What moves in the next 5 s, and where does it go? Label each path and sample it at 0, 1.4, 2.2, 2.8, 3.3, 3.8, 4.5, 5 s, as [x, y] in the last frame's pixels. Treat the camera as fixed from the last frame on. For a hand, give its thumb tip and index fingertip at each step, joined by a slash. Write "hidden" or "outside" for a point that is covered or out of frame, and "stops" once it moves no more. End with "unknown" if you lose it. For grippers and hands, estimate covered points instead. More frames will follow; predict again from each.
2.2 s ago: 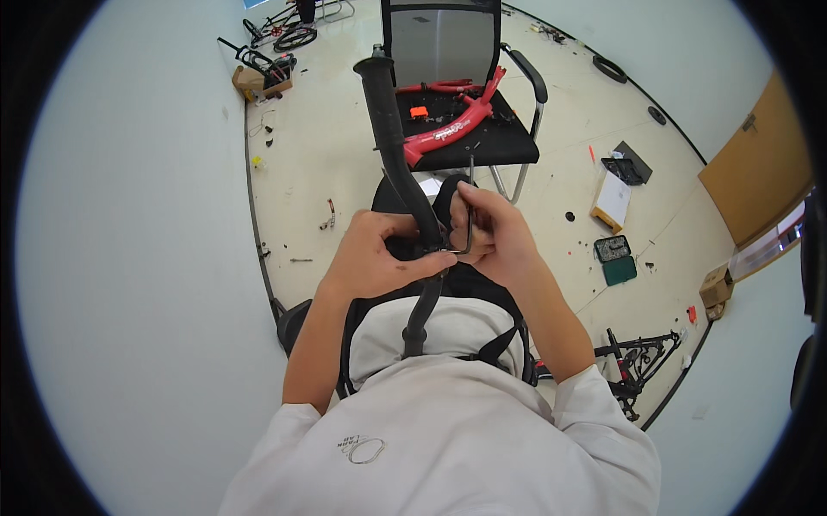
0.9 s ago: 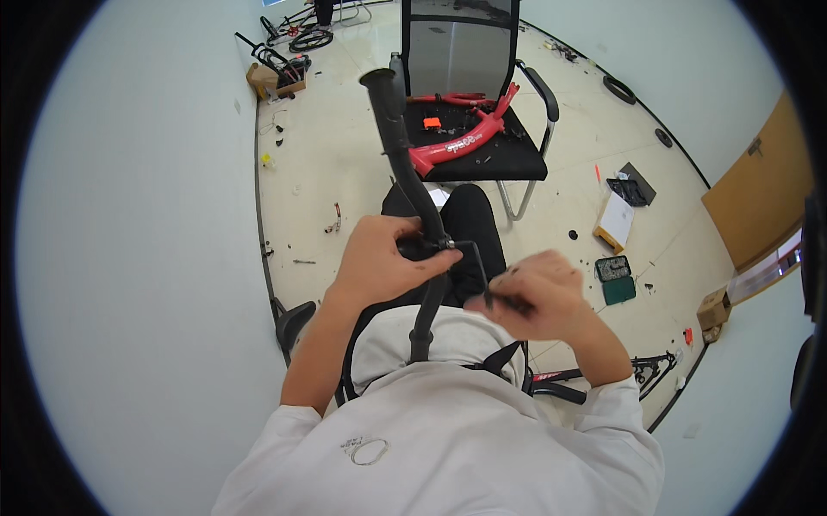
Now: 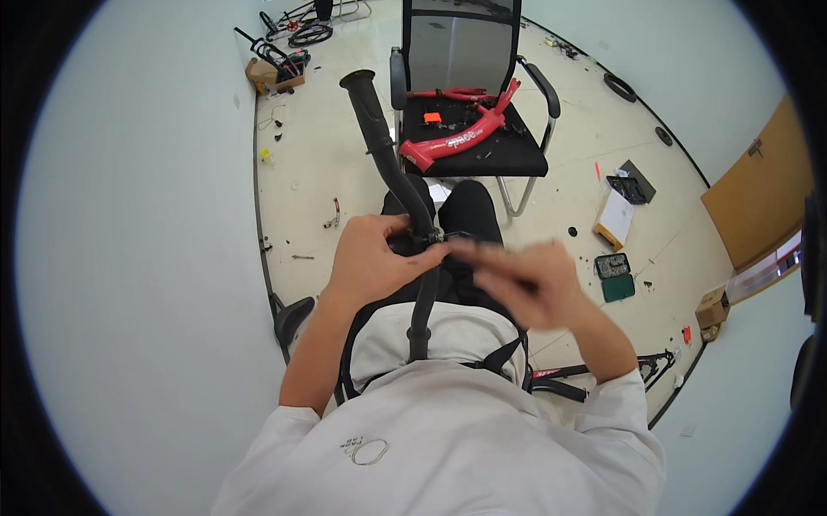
black bicycle handlebar with stem: [425, 230] [425, 230] [424, 233] [423, 230] [434, 242] [421, 229] [405, 221] [408, 221]
black L-shaped hex key: [470, 240] [463, 190] [480, 248] [470, 276] [476, 240] [451, 220] hidden hidden
left hand: [442, 249]/[424, 241] [443, 253]/[423, 245] [443, 248]/[423, 242] [434, 250]/[416, 245] [440, 264]/[427, 254] [437, 250]/[418, 245] [415, 233]/[407, 227] [411, 216]/[406, 220]
right hand: [478, 280]/[456, 246] [467, 215]/[441, 199] [477, 299]/[442, 258] [467, 338]/[441, 322] [469, 240]/[459, 230] [477, 221]/[456, 211] [476, 230]/[472, 240] [510, 246]/[504, 239]

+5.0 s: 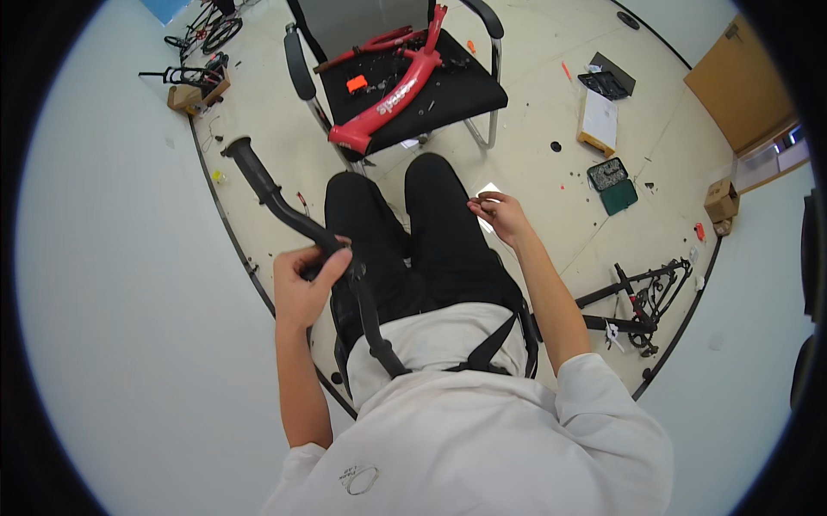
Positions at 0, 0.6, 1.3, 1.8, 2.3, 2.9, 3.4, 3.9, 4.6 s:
black bicycle handlebar with stem: [346, 257] [366, 230] hidden hidden hidden [412, 183] [459, 217] [323, 264] [363, 275]
black L-shaped hex key: hidden hidden [446, 108] [443, 110] [459, 138] [495, 119] [597, 195] [362, 265] [393, 266]
left hand: [345, 254]/[345, 252] [367, 226]/[365, 226] [452, 123]/[463, 149] [425, 77]/[429, 95] [372, 126]/[391, 128] [407, 170]/[411, 170] [456, 249]/[464, 193] [357, 275]/[311, 237] [389, 297]/[355, 253]
right hand: [484, 203]/[477, 196] [444, 90]/[447, 89] [451, 170]/[453, 171] [428, 125]/[428, 126] [443, 153]/[446, 150] [486, 123]/[486, 123] [633, 169]/[625, 161] [368, 289]/[360, 269] [401, 287]/[389, 268]

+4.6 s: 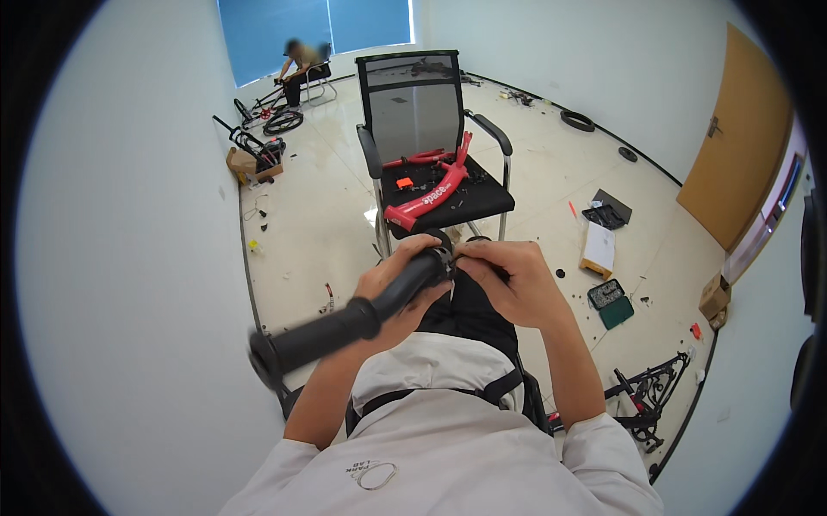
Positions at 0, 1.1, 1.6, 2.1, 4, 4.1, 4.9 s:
black bicycle handlebar with stem: [434, 263] [439, 283] [430, 251] [417, 259] [429, 262] [428, 262] [419, 257]
black L-shaped hex key: [459, 255] [455, 276] [478, 249] [445, 264] hidden hidden [448, 280]
left hand: [447, 288]/[435, 243] [446, 310]/[454, 276] [440, 268]/[433, 239] [432, 277]/[429, 247] [436, 291]/[430, 267] [436, 290]/[430, 266] [428, 277]/[424, 253]
right hand: [465, 263]/[459, 251] [459, 277]/[454, 272] [457, 247]/[458, 257] [457, 264]/[439, 263] [437, 245]/[428, 242] [437, 248]/[429, 246] [442, 313]/[439, 301]

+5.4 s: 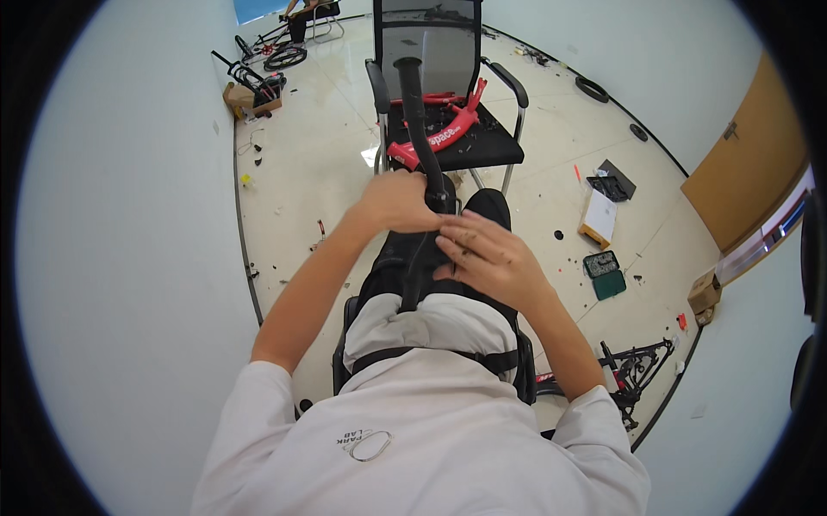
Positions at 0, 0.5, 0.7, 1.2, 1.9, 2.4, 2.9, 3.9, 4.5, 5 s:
black bicycle handlebar with stem: [438, 199] [451, 214] [443, 213] [444, 212] [439, 220] [437, 217] [440, 216] [455, 227] [454, 228] [447, 228]
black L-shaped hex key: [459, 210] [478, 193] [467, 201] [478, 184] [461, 223] [454, 258] [460, 222] [478, 196] [485, 206] [466, 229]
left hand: [448, 218]/[417, 199] [462, 233]/[424, 219] [457, 235]/[420, 220] [451, 238]/[417, 215] [445, 237]/[413, 228] [445, 238]/[417, 224] [445, 240]/[421, 215] [458, 246]/[430, 229] [458, 250]/[431, 228] [451, 248]/[420, 234]
right hand: [445, 267]/[447, 241] [474, 137]/[465, 137] [461, 150]/[454, 151] [470, 207]/[478, 144] [460, 229]/[456, 274] [448, 287]/[462, 290] [456, 270]/[456, 253] [478, 157]/[469, 169] [472, 225]/[490, 171] [457, 231]/[463, 236]

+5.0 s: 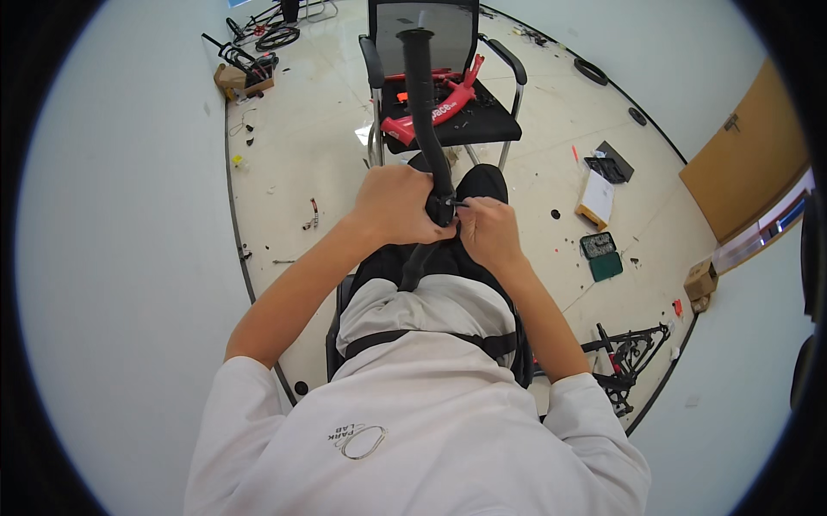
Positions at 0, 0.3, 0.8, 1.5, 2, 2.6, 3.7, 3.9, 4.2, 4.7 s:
black bicycle handlebar with stem: [442, 204] [426, 194] [425, 194] [422, 189] [430, 189] [429, 181] [385, 196] [405, 186] [424, 173] [405, 164]
black L-shaped hex key: [463, 205] [458, 206] [452, 206] [442, 208] [451, 204] [500, 183] [502, 162] [502, 159] [510, 194] [507, 199]
small silver bolt: hidden hidden hidden hidden hidden hidden hidden hidden [473, 189] [432, 192]
left hand: [447, 224]/[414, 210] [440, 215]/[401, 206] [439, 217]/[398, 206] [422, 201]/[398, 193] [431, 198]/[404, 193] [434, 190]/[411, 190] [388, 203]/[380, 196] [402, 203]/[391, 189] [417, 200]/[402, 177] [405, 214]/[380, 173]
right hand: [453, 207]/[459, 212] [439, 195]/[454, 230] [438, 202]/[429, 224] [440, 230]/[434, 228] [446, 221]/[441, 222] [493, 185]/[497, 201] [477, 124]/[481, 126] [477, 160]/[480, 163] [470, 191]/[475, 190] [436, 198]/[447, 201]

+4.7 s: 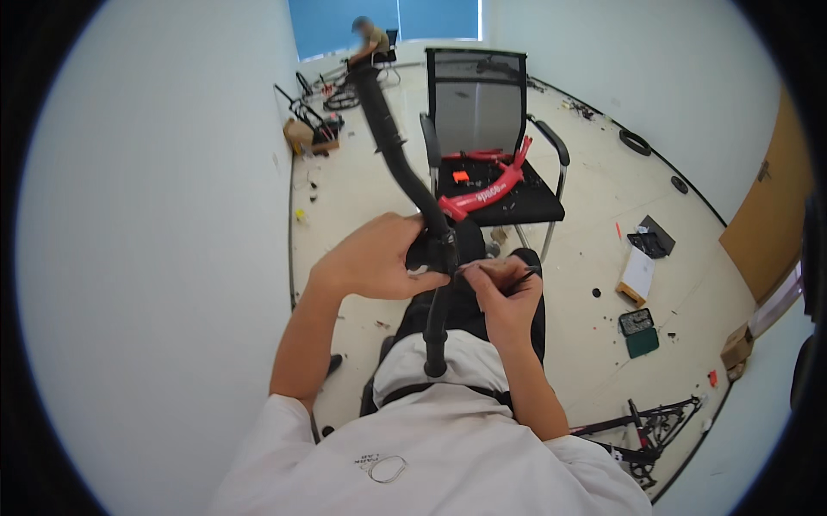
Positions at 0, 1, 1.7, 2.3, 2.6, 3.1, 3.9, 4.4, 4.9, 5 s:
black bicycle handlebar with stem: [443, 243] [437, 281] [444, 277] stops
black L-shaped hex key: [525, 275] [512, 302] [506, 299] [476, 295] [474, 297] [470, 298] [475, 302] [471, 306] [478, 317] [480, 319]
small silver bolt: [464, 267] [456, 300] [455, 295] [456, 299] [459, 299] [457, 300] hidden hidden hidden hidden
left hand: [441, 284]/[423, 249] [431, 314]/[424, 281] [437, 312]/[431, 280] [438, 312]/[428, 283] [448, 313]/[427, 285] [450, 313]/[427, 286] [457, 314]/[434, 285] [450, 312]/[436, 281] [457, 309]/[432, 284] [459, 308]/[432, 285]
right hand: [467, 272]/[475, 275] [456, 303]/[475, 310] [460, 307]/[464, 298] [466, 301]/[467, 297] [481, 299]/[474, 319] [475, 301]/[471, 324] [468, 305]/[464, 301] [463, 308]/[464, 306] [460, 331]/[464, 325] [460, 341]/[463, 330]

